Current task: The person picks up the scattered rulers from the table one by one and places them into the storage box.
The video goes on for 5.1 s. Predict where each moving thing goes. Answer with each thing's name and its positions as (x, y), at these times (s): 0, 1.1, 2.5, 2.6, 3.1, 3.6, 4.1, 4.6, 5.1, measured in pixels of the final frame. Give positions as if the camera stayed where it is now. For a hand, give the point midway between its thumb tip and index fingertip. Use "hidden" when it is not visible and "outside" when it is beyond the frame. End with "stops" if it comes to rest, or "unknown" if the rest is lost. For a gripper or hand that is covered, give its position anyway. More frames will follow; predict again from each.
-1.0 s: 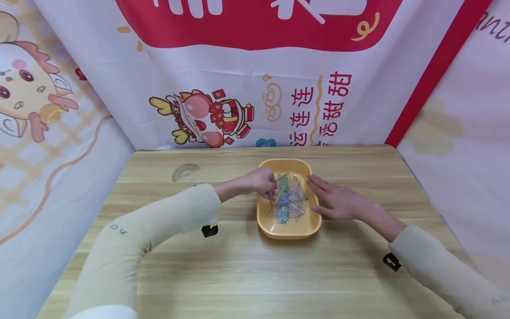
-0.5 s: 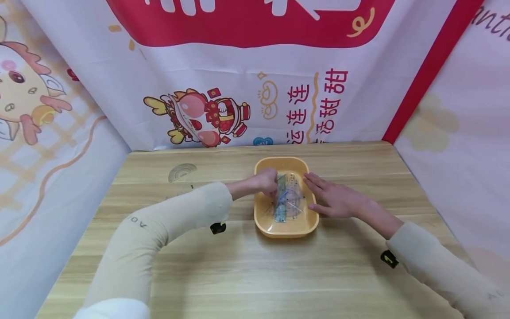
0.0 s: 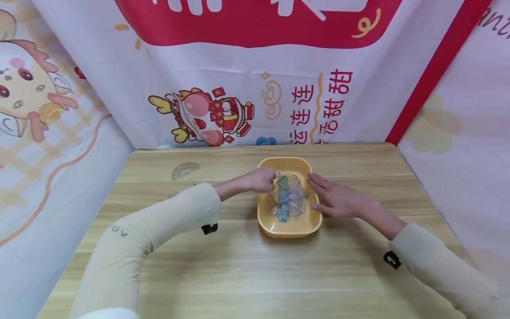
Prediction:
clear colorless set square: hidden (187, 194) (191, 190) (191, 190) (190, 189) (190, 184) (196, 186) (205, 189) (218, 190)
left hand: (266, 185) (225, 175) (191, 194) (191, 194) (187, 188) (183, 185) (199, 183) (207, 181) (222, 181)

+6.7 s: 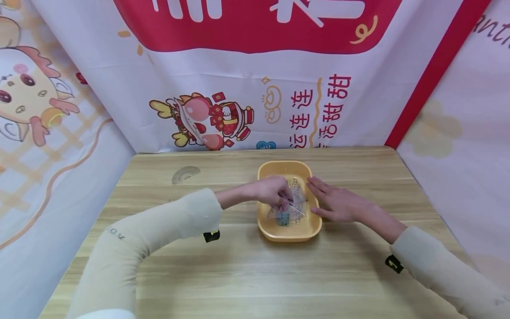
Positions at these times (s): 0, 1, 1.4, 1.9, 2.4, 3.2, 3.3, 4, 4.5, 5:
translucent purple set square: (165, 228) (165, 228) (165, 228) (165, 228) (165, 228) (165, 224) (165, 224) (166, 225) (165, 219) (170, 210)
left hand: (284, 206) (276, 204) (260, 200) (226, 196) (190, 197) (162, 225) (163, 225) (165, 225) (160, 218) (168, 212)

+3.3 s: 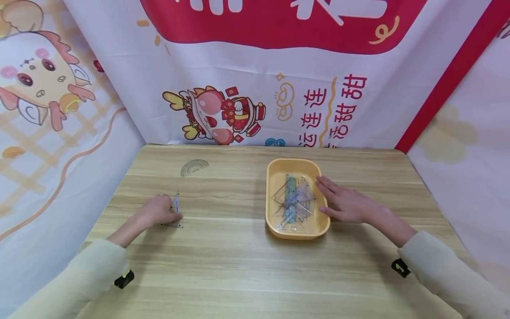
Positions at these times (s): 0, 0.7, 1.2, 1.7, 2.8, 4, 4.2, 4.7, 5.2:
translucent purple set square: (175, 215) (175, 217) (174, 210) (179, 202) (221, 193) (267, 190) (273, 189) (284, 190) (290, 194)
left hand: (172, 216) (174, 216) (169, 209) (177, 203) (222, 191) (269, 191) (273, 191) (279, 190) (288, 186)

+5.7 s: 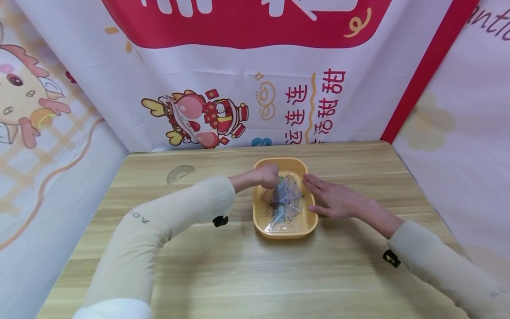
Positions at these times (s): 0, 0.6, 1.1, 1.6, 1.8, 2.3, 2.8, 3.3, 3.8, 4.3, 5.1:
clear semicircular protractor: (180, 173) (180, 173) (180, 173) (182, 172) (183, 171) (184, 171) (184, 170) (180, 165) (182, 166) (191, 168) (211, 174)
left hand: (270, 183) (258, 176) (229, 165) (204, 163) (196, 164) (181, 166) (178, 172) (175, 170) (182, 168) (194, 170) (215, 176)

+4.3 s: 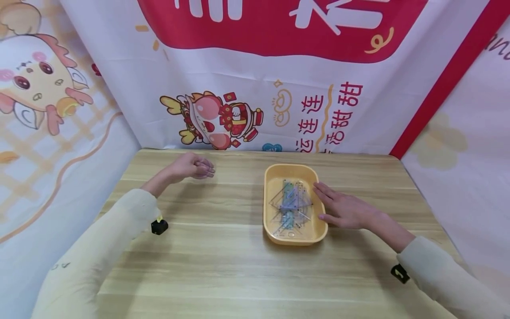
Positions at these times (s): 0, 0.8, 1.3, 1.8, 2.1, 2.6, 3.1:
clear semicircular protractor: (205, 167) (227, 175) (252, 184) (279, 194) (290, 200) (296, 208) (296, 210)
left hand: (207, 169) (229, 177) (255, 187) (279, 199) (287, 206) (291, 213) (289, 202)

